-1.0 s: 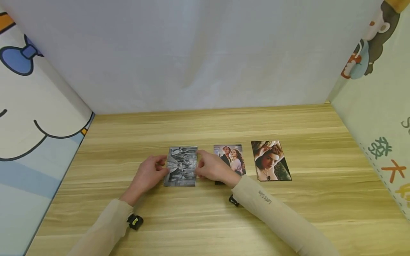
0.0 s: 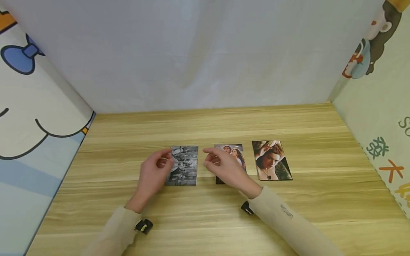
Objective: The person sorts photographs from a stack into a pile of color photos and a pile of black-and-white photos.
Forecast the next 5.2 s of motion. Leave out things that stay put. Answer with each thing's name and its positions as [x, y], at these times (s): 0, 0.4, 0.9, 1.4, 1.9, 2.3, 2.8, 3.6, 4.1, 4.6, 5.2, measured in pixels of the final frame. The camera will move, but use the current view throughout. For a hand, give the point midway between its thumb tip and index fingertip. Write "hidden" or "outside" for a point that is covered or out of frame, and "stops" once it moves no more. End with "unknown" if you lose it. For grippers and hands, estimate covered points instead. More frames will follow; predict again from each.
color photo of an embracing couple: [231, 163] [231, 163] [231, 163] [231, 163] [231, 163] [231, 163] [231, 163] [231, 163] [230, 160] [229, 156] [229, 154]
left hand: [172, 153] [179, 154] [196, 156] [207, 156] [213, 156] [214, 157] [214, 159] [215, 161] [215, 160] [212, 157] [211, 154]
right hand: [201, 155] [208, 155] [222, 152] [235, 151] [241, 153] [240, 155] [239, 157] [242, 161] [238, 154] [239, 152] [239, 151]

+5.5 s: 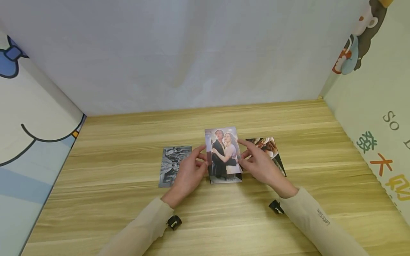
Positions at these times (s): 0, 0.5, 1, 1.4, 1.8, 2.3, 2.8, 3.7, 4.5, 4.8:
color photo of an embracing couple: [223, 151] [225, 148] [227, 146] [232, 145] [239, 144] [246, 143] [253, 143] [265, 144] [270, 145] [271, 146]
left hand: [204, 153] [205, 150] [207, 149] [212, 148] [218, 145] [225, 145] [231, 145] [242, 145] [248, 147] [249, 148]
right hand: [234, 149] [237, 146] [240, 145] [245, 144] [252, 143] [259, 141] [266, 141] [277, 142] [281, 145] [281, 145]

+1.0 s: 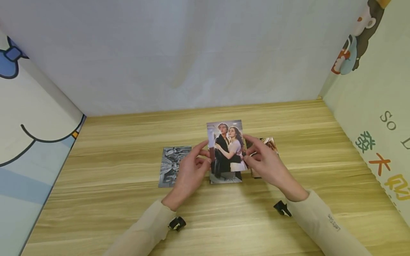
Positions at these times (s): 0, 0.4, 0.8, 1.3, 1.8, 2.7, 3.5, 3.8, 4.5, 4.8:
color photo of an embracing couple: [227, 146] [232, 145] [238, 144] [245, 143] [252, 143] [264, 144] [270, 146] [270, 146] stops
left hand: [207, 149] [212, 148] [217, 146] [224, 145] [230, 145] [242, 145] [247, 147] stops
right hand: [240, 145] [245, 144] [251, 143] [259, 141] [265, 141] [276, 142] [280, 145] [280, 145] [278, 147] [278, 148]

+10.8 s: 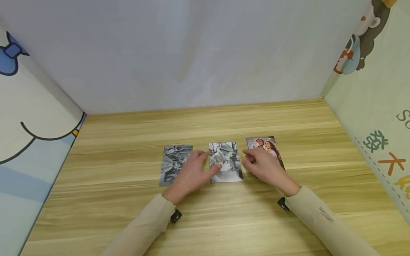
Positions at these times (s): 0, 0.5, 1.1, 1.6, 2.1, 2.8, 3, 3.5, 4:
black-and-white photo of a man in a hat: [226, 161] [226, 161] [226, 161] [224, 160] [224, 154] [224, 151] [225, 151] [223, 149] [222, 148]
left hand: [212, 156] [210, 160] [210, 163] [211, 160] [209, 155] [206, 153] [206, 152] [205, 149] [203, 149]

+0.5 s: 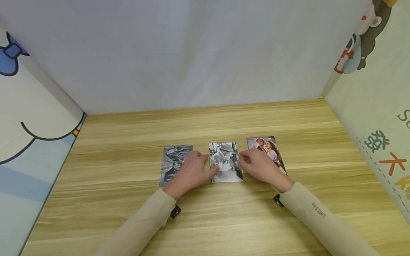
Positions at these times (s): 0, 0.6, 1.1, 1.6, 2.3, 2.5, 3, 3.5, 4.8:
black-and-white photo of a man in a hat: [226, 161] [226, 161] [225, 160] [224, 154] [224, 151] [225, 151] [223, 149] [222, 148] [215, 147]
left hand: [210, 160] [211, 163] [211, 160] [210, 155] [206, 153] [206, 152] [205, 150] [203, 149] [195, 148]
right hand: [238, 161] [239, 160] [233, 154] [235, 150] [236, 148] [237, 149] [235, 147] [235, 147] [228, 145]

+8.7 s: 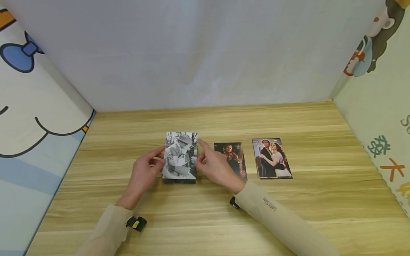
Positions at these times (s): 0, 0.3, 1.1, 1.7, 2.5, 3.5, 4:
black-and-white photo of a man in a hat: [180, 155] [180, 157] [181, 159] [181, 160] [180, 162] stops

